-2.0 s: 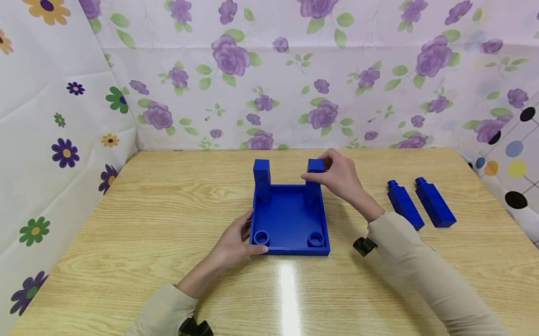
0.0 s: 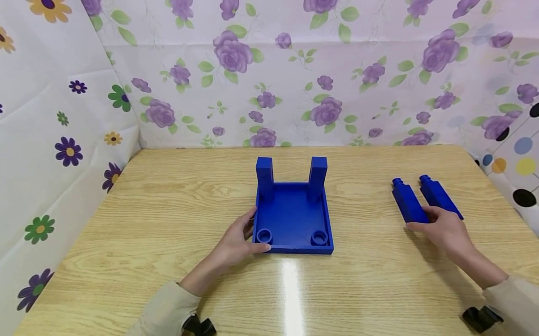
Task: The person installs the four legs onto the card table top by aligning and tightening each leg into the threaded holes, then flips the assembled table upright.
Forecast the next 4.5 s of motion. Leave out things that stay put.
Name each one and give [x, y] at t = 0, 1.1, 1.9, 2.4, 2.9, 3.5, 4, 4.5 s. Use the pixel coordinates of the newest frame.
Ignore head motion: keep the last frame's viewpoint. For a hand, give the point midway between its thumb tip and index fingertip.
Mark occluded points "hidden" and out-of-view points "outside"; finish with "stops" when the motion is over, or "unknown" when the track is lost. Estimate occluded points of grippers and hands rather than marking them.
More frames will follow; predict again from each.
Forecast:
blue table leg: [409, 204] [402, 187] [385, 193] [358, 187] [324, 190] [278, 205] [260, 219] [259, 224]
right hand: [407, 214] [407, 195] [392, 182] [360, 173] [316, 175] [266, 187] [247, 202] [247, 211]

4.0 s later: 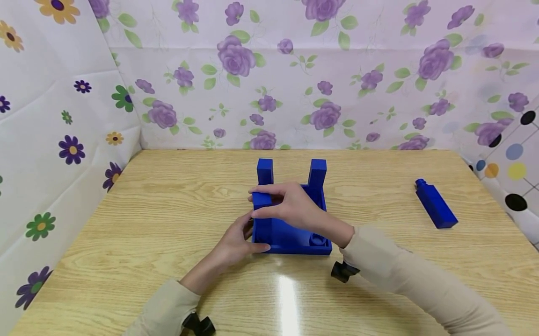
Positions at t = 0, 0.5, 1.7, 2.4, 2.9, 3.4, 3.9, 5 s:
right hand: [248, 202] [248, 211] [253, 213] [247, 212] [248, 210] [255, 212] stops

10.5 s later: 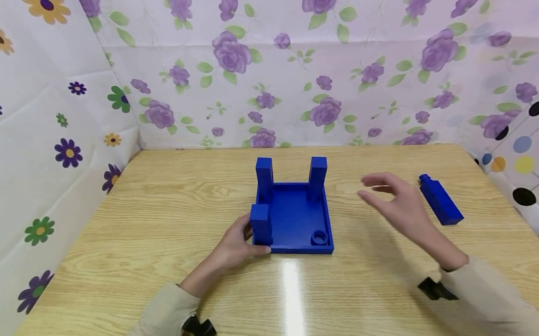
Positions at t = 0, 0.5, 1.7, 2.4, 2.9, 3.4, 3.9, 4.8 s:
blue table leg: [440, 201] [440, 201] [438, 200] [403, 193] [385, 194] [378, 195] [351, 206] [322, 227]
right hand: [355, 186] [434, 185] [437, 210] [412, 205] [404, 193] [392, 181] [349, 187] [314, 213]

